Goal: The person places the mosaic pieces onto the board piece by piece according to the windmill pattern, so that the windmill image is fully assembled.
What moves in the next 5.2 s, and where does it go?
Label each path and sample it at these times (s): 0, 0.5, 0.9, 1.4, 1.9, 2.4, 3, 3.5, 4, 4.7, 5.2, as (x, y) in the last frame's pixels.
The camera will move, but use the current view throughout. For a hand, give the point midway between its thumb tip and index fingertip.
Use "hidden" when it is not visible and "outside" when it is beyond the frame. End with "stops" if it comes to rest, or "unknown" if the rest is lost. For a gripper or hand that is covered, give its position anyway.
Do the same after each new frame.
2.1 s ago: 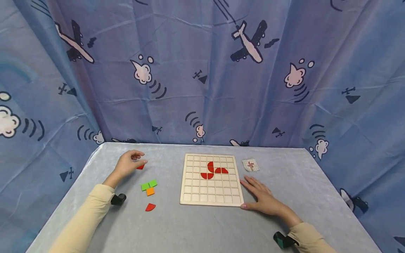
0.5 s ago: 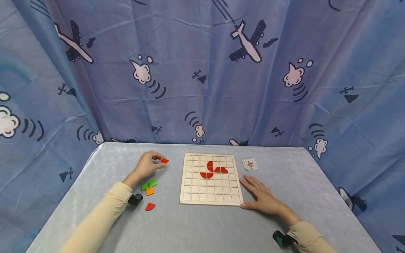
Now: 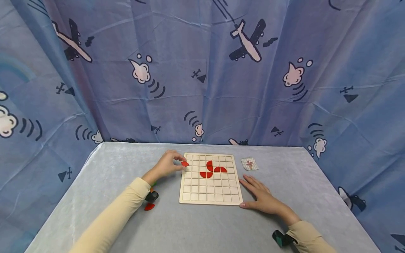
red quarter-circle mosaic piece: (185, 164) (203, 170) (212, 174) (216, 175) stops
left hand: (193, 164) (211, 171) (221, 175) (224, 176) stops

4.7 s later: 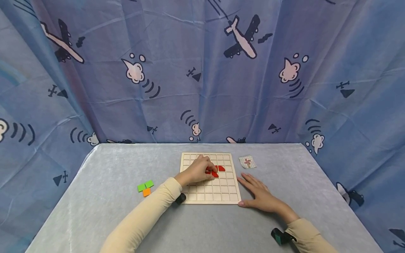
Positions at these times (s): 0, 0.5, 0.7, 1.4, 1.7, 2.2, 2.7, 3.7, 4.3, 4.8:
left hand: (223, 176) (223, 176) (223, 175) (222, 175) (223, 175) (213, 173) (189, 180) (156, 206) (152, 207) (152, 208)

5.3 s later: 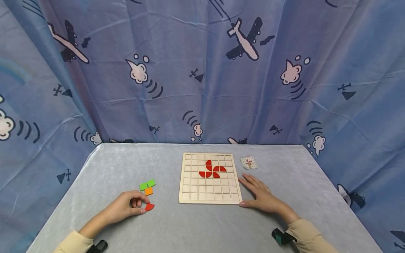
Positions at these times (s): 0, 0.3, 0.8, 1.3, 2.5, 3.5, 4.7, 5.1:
red quarter-circle mosaic piece: (149, 207) (151, 207) (162, 205) (184, 197) (216, 183) stops
left hand: (155, 207) (157, 207) (168, 205) (190, 196) (221, 184) stops

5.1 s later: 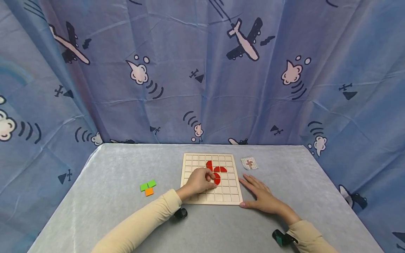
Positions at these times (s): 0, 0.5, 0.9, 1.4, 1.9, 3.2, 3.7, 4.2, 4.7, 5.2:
left hand: (222, 182) (222, 182) (221, 181) (219, 178) (194, 172) (149, 183) stops

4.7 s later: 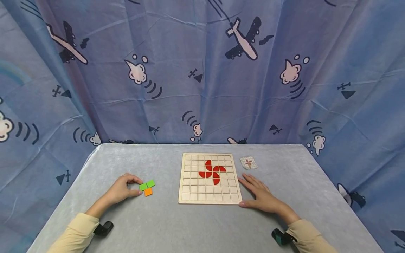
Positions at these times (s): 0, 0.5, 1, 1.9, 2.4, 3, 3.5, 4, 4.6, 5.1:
green square mosaic piece: (143, 187) (143, 186) (145, 184) (169, 180) (185, 180) (200, 182) (204, 183) (204, 183) (209, 182) (208, 182)
left hand: (150, 187) (150, 186) (151, 184) (176, 181) (191, 181) (207, 183) (211, 183) (210, 184) (215, 183) (215, 182)

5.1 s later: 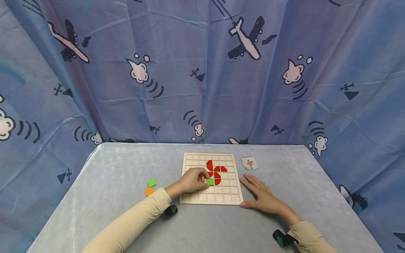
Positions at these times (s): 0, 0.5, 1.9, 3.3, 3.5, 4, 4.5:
left hand: (216, 182) (216, 182) (217, 181) (196, 179) (179, 177) (156, 185) (154, 190)

